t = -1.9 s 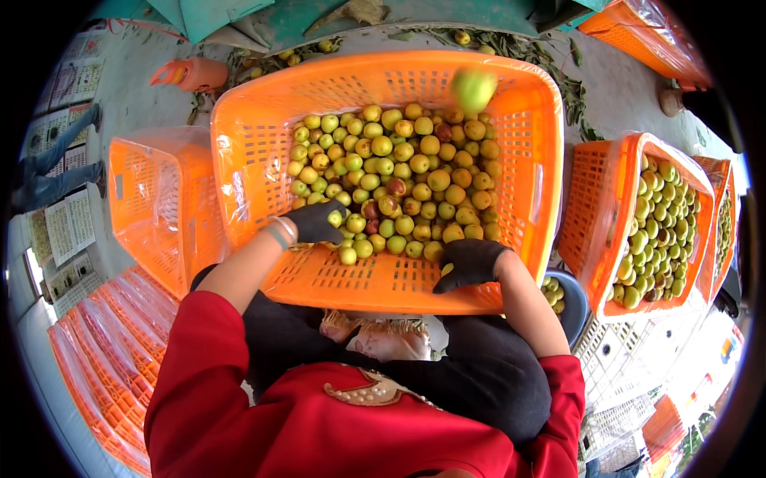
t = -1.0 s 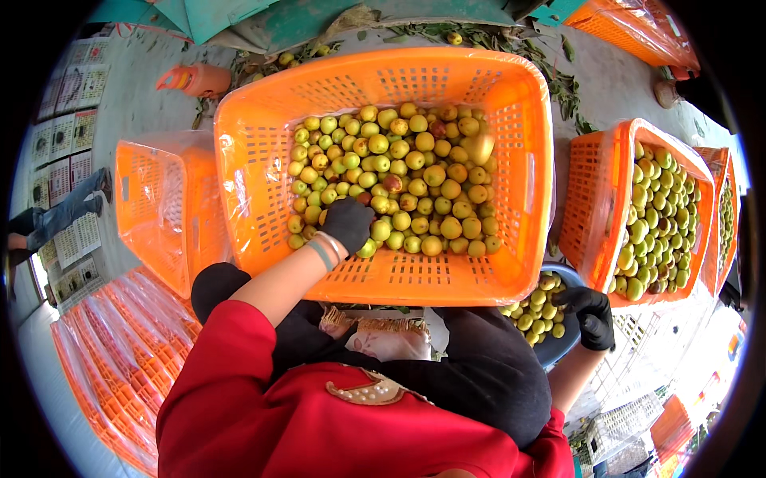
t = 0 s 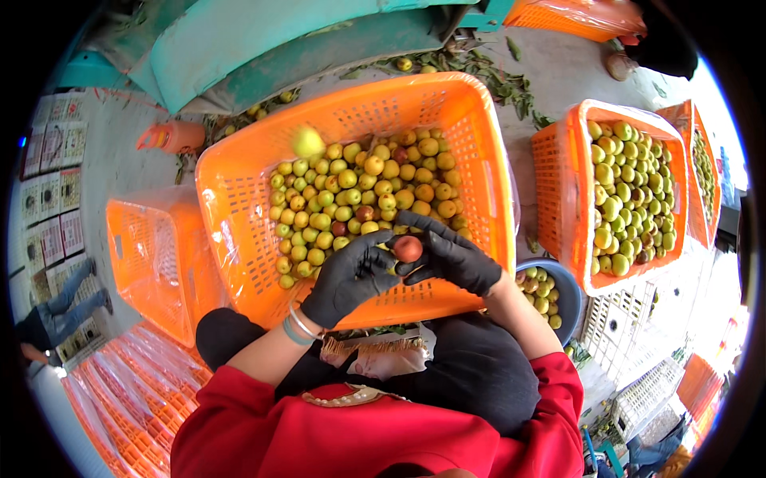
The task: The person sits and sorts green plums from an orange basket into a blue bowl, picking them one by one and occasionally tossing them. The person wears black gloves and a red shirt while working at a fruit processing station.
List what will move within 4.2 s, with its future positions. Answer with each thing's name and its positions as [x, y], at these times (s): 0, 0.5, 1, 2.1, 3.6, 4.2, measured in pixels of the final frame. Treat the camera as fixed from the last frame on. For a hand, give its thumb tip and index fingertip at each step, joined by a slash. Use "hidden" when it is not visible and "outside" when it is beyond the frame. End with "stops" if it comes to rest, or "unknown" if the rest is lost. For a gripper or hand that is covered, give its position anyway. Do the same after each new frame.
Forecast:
red plum: [408, 249] [590, 43] [507, 76] hidden [693, 315] hidden
left hand: [392, 280]/[387, 239] [347, 273]/[344, 250] [361, 280]/[360, 250] [371, 296]/[369, 274] [367, 293]/[368, 275] [322, 272]/[291, 246]
right hand: [430, 240]/[404, 222] [561, 117]/[503, 87] [520, 69]/[509, 64] [607, 128]/[608, 107] [684, 317]/[681, 284] [396, 294]/[399, 278]

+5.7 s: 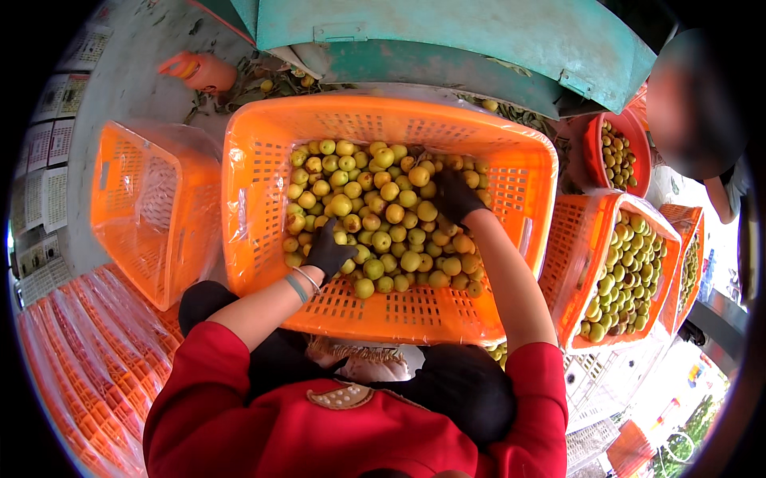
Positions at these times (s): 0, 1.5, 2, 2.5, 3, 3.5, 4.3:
left hand: [353, 251]/[333, 218] [317, 296]/[316, 282] [360, 292]/[367, 267] [373, 247]/[393, 253] [370, 248]/[378, 239] [316, 252]/[314, 238] [361, 253]/[363, 233]
right hand: [436, 197]/[433, 184] [437, 285]/[430, 268] [428, 280]/[427, 266] [415, 297]/[410, 282] [404, 324]/[379, 296] [397, 280]/[383, 261] [430, 295]/[423, 285]

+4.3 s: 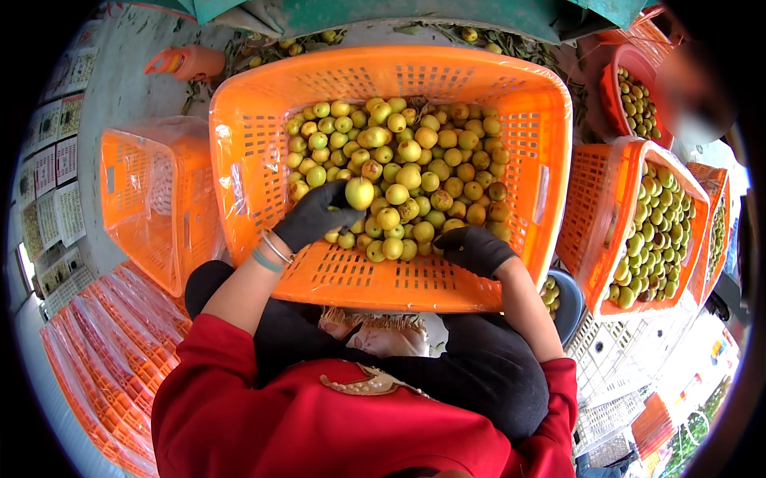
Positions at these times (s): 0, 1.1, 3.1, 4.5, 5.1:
yellow-green plum: hidden hidden hidden [311, 295] [316, 340]
left hand: [363, 215]/[365, 195] [305, 243]/[303, 238] [360, 233]/[365, 224] [333, 316]/[303, 279] [259, 322]/[211, 285]
right hand: [445, 256]/[437, 246] [431, 256]/[422, 242] [386, 118]/[396, 96] [383, 317]/[387, 279] [316, 354]/[288, 311]

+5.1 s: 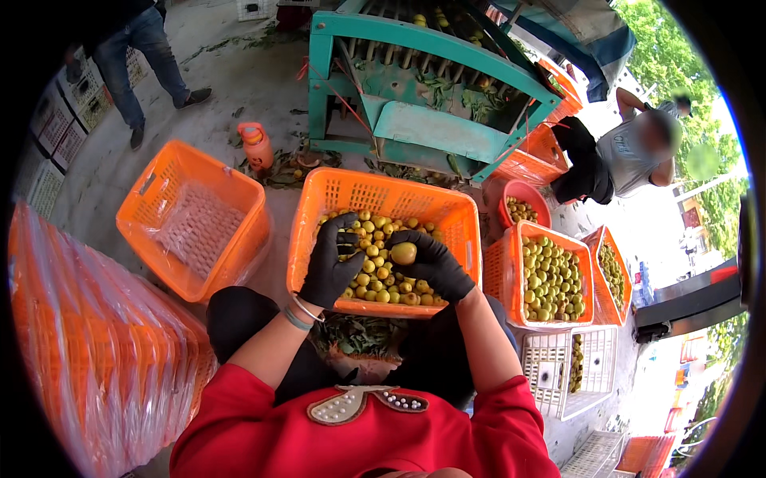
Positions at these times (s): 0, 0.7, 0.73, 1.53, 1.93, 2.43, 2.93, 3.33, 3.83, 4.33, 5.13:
left hand: [362, 256]/[356, 220] [328, 287]/[320, 267] [325, 285]/[317, 268] [362, 295]/[342, 273] [376, 284]/[360, 258] [364, 248]/[361, 244] [377, 286]/[378, 270] [358, 308]/[349, 298] [350, 304]/[344, 300] [318, 283]/[311, 285] [336, 288]/[330, 282]
right hand: [398, 268]/[393, 238] [423, 289]/[435, 272] [425, 295]/[436, 278] [399, 302]/[415, 267] [404, 251]/[402, 246] [401, 292]/[404, 284] [407, 287]/[405, 285] [392, 269]/[388, 263] [380, 270]/[382, 265] [375, 265]/[372, 257] [582, 339]/[577, 337]

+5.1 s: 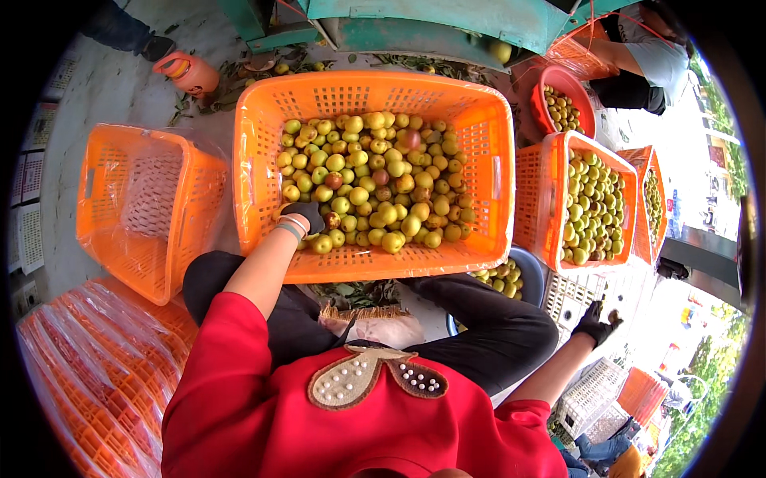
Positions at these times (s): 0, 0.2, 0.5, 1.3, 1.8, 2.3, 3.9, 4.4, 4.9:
green plum with dark spots: hidden hidden [338, 221] [267, 136] [278, 124] [255, 125] [334, 162] [369, 199] hidden
left hand: [323, 221]/[316, 211] [326, 232]/[325, 214] [342, 235]/[347, 202] [292, 132]/[269, 125] [285, 127]/[278, 108] [272, 119]/[258, 112] [353, 181]/[350, 150] [372, 218]/[378, 177] [347, 183]/[341, 150]
right hand: [614, 308]/[610, 299] [532, 242]/[534, 231] [374, 211]/[400, 187] [443, 197]/[449, 184] [358, 224]/[359, 206] [336, 236]/[345, 232] [550, 266]/[561, 253] [370, 205]/[373, 184] [589, 305]/[587, 295]

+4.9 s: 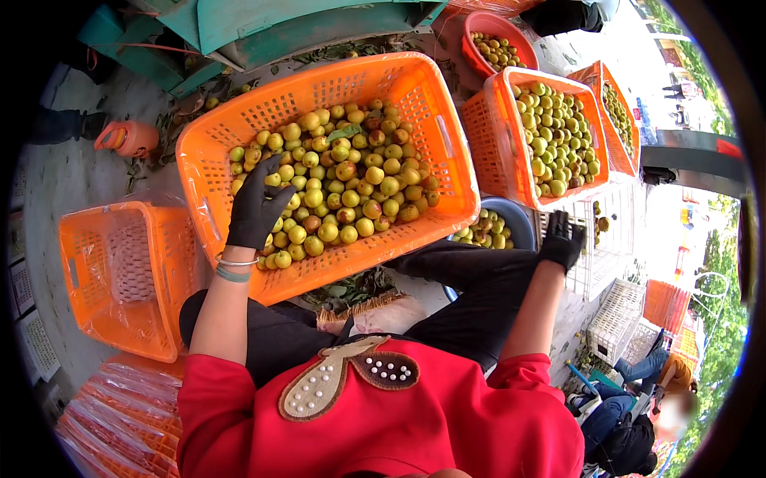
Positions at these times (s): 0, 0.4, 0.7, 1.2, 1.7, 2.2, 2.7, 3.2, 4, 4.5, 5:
brownish plum: hidden hidden hidden [439, 179] [608, 207] hidden hidden hidden hidden hidden hidden
left hand: [295, 191]/[280, 162] [291, 221]/[283, 195] [290, 220]/[282, 196] [294, 218]/[285, 191] [296, 218]/[288, 192] [290, 210]/[281, 186] [291, 210]/[280, 185] [290, 211]/[278, 185] [281, 203]/[270, 179] [273, 198]/[261, 173] [268, 203]/[256, 182]
right hand: [579, 228]/[575, 219] [506, 205]/[508, 206] [499, 205]/[500, 205] [420, 189]/[430, 182] [571, 189]/[567, 181] [349, 186]/[369, 153] [330, 172]/[337, 156] [550, 188]/[544, 182] [292, 165]/[309, 151] [335, 205]/[336, 189] [493, 176]/[497, 164]

